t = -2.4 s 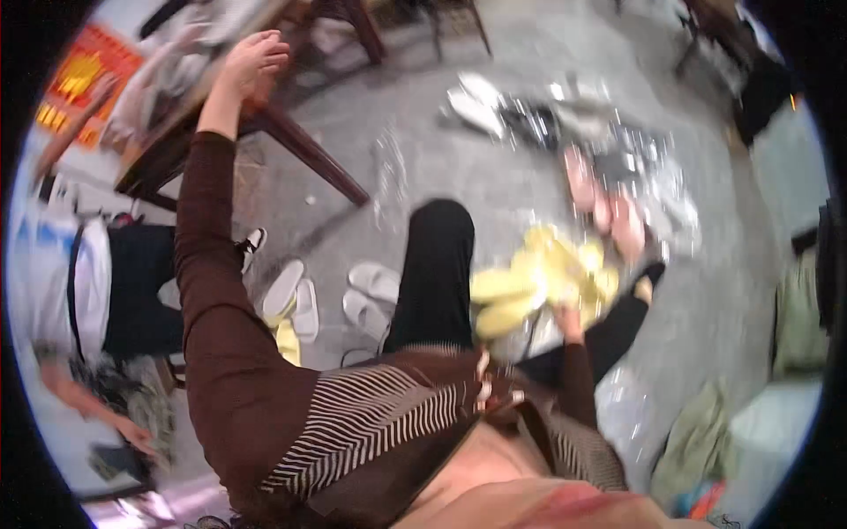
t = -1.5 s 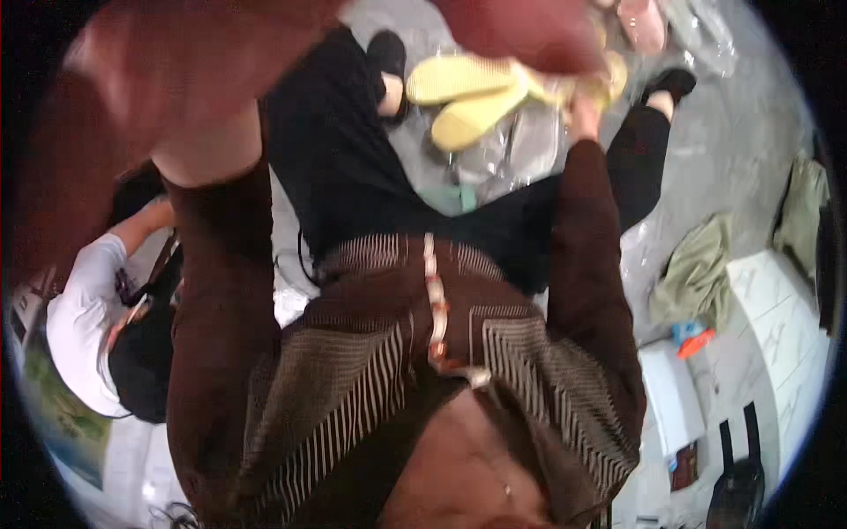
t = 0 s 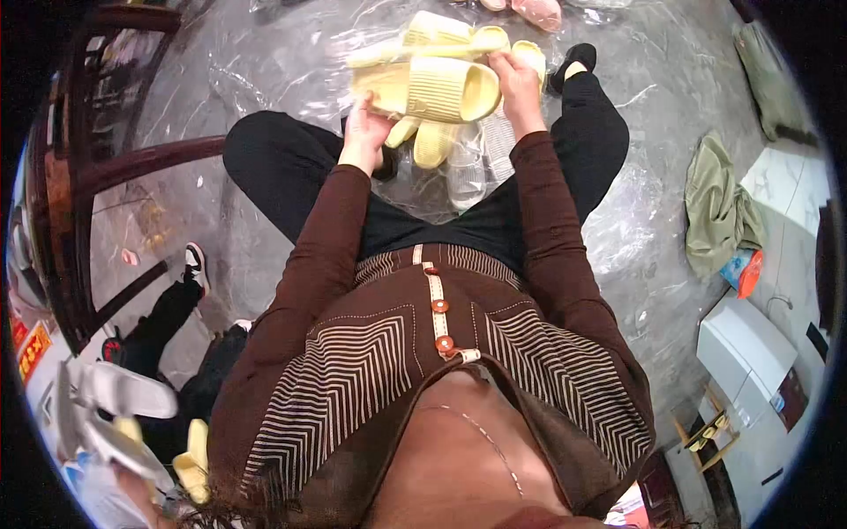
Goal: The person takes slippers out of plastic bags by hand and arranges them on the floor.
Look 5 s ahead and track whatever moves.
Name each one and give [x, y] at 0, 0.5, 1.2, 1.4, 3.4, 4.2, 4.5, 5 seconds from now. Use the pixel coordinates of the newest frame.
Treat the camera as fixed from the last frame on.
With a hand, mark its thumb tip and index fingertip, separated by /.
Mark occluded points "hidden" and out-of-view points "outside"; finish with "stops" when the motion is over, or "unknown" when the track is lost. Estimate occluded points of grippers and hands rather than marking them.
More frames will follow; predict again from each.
yellow slipper: [426, 89] [472, 62] [512, 62] [516, 54] [448, 109] stops
yellow slipper: [430, 41] [429, 39] [464, 45] [463, 42] [399, 83] stops
yellow slipper: [402, 130] [402, 130] [411, 102] [410, 95] [382, 60] stops
yellow slipper: [434, 143] [434, 143] [438, 119] [436, 114] hidden hidden hidden hidden
light grey slipper: [500, 145] [500, 145] [500, 145] [500, 145] hidden [496, 119] [485, 95] [475, 72]
light grey slipper: [466, 169] [466, 169] [466, 169] [466, 169] [466, 169] [458, 154] [458, 131] hidden
clear plastic bags: [430, 66] [446, 50] [476, 17] [476, 14] hidden [307, 59] stops
clear plastic bag: [479, 165] [479, 165] [479, 165] [479, 165] hidden [476, 149] [473, 125] [470, 107]
left hand: [370, 92]/[379, 84] [387, 130]/[389, 130] [403, 137]/[408, 138] [392, 125]/[398, 126] unknown
right hand: [494, 55]/[486, 53] [458, 11]/[456, 5] [514, 6]/[508, 2] outside unknown

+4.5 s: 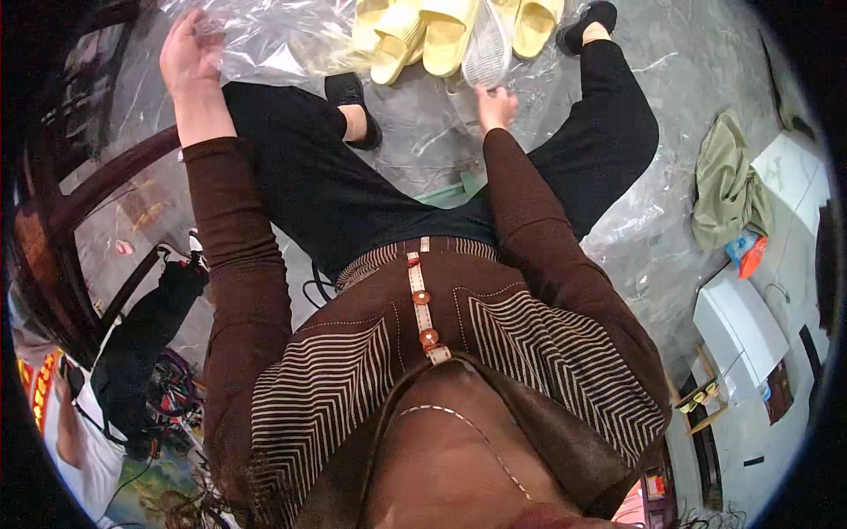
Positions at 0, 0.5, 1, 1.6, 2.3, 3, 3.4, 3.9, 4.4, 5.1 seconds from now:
yellow slipper: outside outside outside outside outside outside outside outside outside [404, 5]
yellow slipper: [536, 25] [536, 25] [536, 25] [536, 25] [536, 25] [536, 25] [536, 25] [533, 5] outside [433, 31]
light grey slipper: [487, 48] [474, 26] [485, 55] [432, 38] [390, 62] [413, 35] [406, 39] [358, 70] stops
light grey slipper: [459, 95] hidden hidden [449, 83] [474, 72] [492, 65] [438, 29] hidden hidden hidden
clear plastic bags: [278, 37] [271, 44] [265, 47] [337, 56] [357, 65] [208, 25] [241, 8] outside [258, 2] [231, 34]
clear plastic bag: [474, 77] [465, 63] [480, 29] [405, 12] [386, 52] hidden hidden hidden hidden hidden
clear plastic bag: hidden hidden hidden hidden [520, 0] [520, 0] [520, 0] [517, 8] [505, 4] [420, 30]
left hand: [189, 21]/[195, 11] [195, 14]/[193, 15] [194, 20]/[192, 14] [275, 8]/outside [288, 19]/[303, 13] [164, 41]/[164, 29] [192, 16]/[196, 6] [206, 1]/outside [202, 5]/outside [176, 36]/[180, 25]
right hand: [478, 88]/[490, 89] [466, 66]/[472, 57] outside outside [345, 40]/[344, 9] [484, 11]/outside [453, 37]/[465, 28] [520, 20]/[526, 19] [518, 14]/[514, 16] [430, 85]/[418, 82]

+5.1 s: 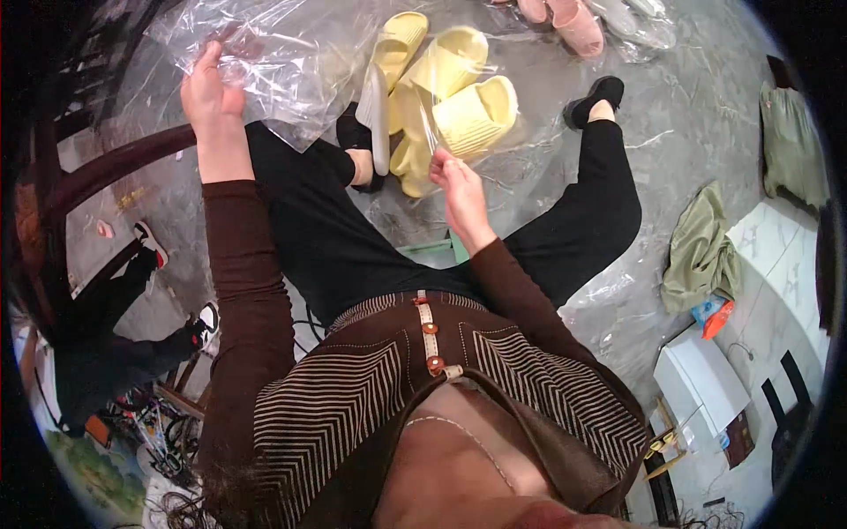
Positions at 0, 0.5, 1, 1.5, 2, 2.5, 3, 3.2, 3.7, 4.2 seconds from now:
yellow slipper: [443, 73] [425, 128] [423, 129] [417, 83] [424, 74] stops
yellow slipper: [472, 119] [424, 171] [430, 170] [472, 120] [476, 55] [463, 51] [503, 62] stops
clear plastic bags: [271, 60] [280, 79] [281, 85] [276, 100] [269, 90] [290, 98] [344, 91] [348, 93] [373, 109] [405, 132]
clear plastic bag: [453, 103] [425, 148] [432, 150] [424, 130] [418, 95] [439, 87] [473, 62] [439, 83] [400, 112] hidden
left hand: [215, 43]/[221, 31] [212, 43]/[218, 34] [225, 32]/[231, 19] [204, 60]/[208, 51] [206, 77]/[211, 70] [213, 96]/[209, 81] [256, 90]/[253, 71] [265, 91]/[260, 65] [326, 97]/[313, 63] [341, 110]/[356, 80]
right hand: [451, 160]/[439, 152] [430, 172]/[430, 170] [477, 131]/[477, 131] [453, 92]/[451, 89] [458, 67]/[457, 61] [510, 20]/[507, 20] [545, 54]/[538, 48] [486, 75]/[480, 67] [391, 117]/[387, 109] [354, 151]/[344, 137]

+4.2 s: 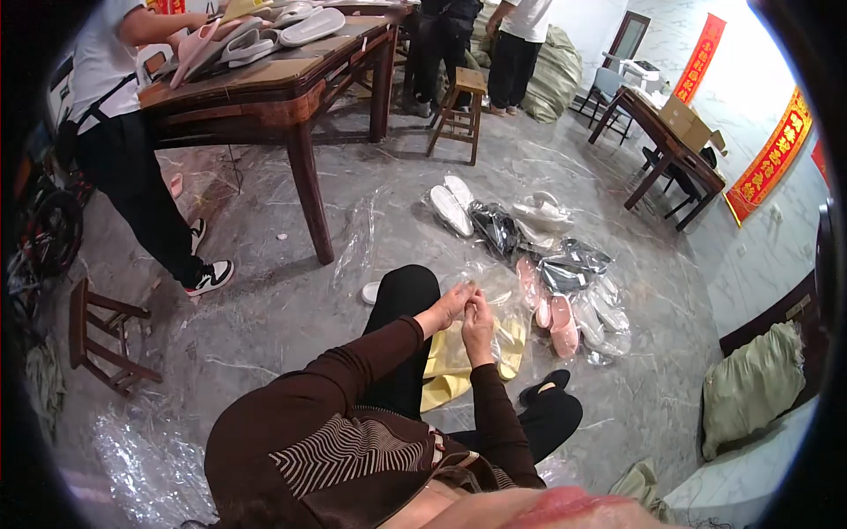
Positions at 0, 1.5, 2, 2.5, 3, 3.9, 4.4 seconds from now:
clear plastic bags: [476, 324] [508, 329] [549, 340] [593, 472] [568, 510] [544, 484] [544, 484]
left hand: [475, 288]/[477, 287] [507, 343]/[514, 323] [513, 379]/[533, 360] [492, 366]/[508, 351] [497, 367]/[513, 355] unknown
right hand: [470, 306]/[470, 298] [498, 331]/[501, 325] [546, 355]/[542, 348] [606, 482]/[612, 477] outside outside/[469, 528] [597, 428]/[587, 426]

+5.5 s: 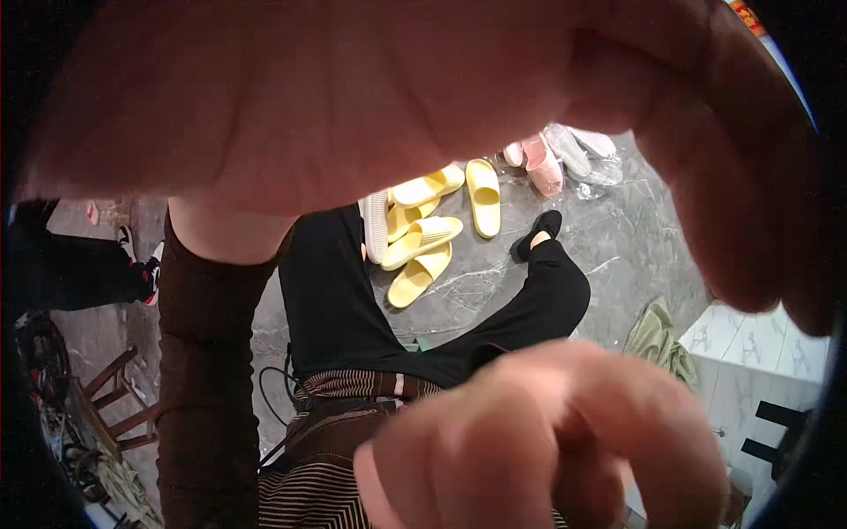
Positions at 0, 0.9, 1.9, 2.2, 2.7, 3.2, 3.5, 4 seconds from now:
light grey slipper: [375, 227] [375, 227] [375, 227] [375, 227] [375, 227] [375, 227] [375, 227] [377, 206]
right hand: outside outside [719, 364]/[678, 409] [753, 442]/[747, 472] unknown

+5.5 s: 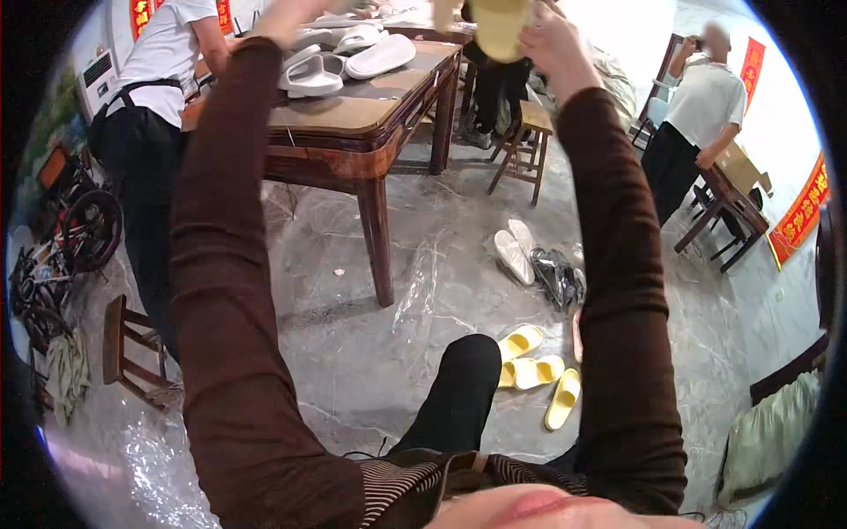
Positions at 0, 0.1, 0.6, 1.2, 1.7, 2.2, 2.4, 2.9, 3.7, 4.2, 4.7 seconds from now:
yellow slipper: [519, 343] [519, 343] [519, 343] [519, 343] [519, 354] [560, 372] [564, 218] outside hidden hidden hidden
yellow slipper: [510, 374] [510, 374] [510, 374] [510, 374] [512, 382] [529, 403] hidden hidden hidden hidden hidden
yellow slipper: [539, 372] [539, 372] [539, 372] [539, 372] [533, 376] [567, 359] [581, 219] hidden hidden hidden hidden
yellow slipper: [562, 399] [562, 399] [562, 399] [565, 395] [546, 395] [554, 400] [593, 248] hidden hidden hidden hidden
left hand: outside [304, 20]/[286, 14] [422, 342]/[421, 336] [507, 343]/[498, 340] [513, 370]/[514, 370] [556, 358]/[552, 361] [549, 213]/[547, 220] [248, 177]/[252, 185] [522, 328]/[524, 311] [562, 368]/[565, 358] [566, 340]/[563, 340]
right hand: [538, 16]/[530, 9] [504, 52]/[495, 40] [540, 423]/[540, 428] [563, 388]/[563, 395] [547, 385]/[541, 384] [561, 383]/[549, 377] [601, 240]/[591, 224] [508, 276]/[503, 264] [512, 450]/[509, 448] [513, 441]/[513, 438] [560, 429]/[564, 422]

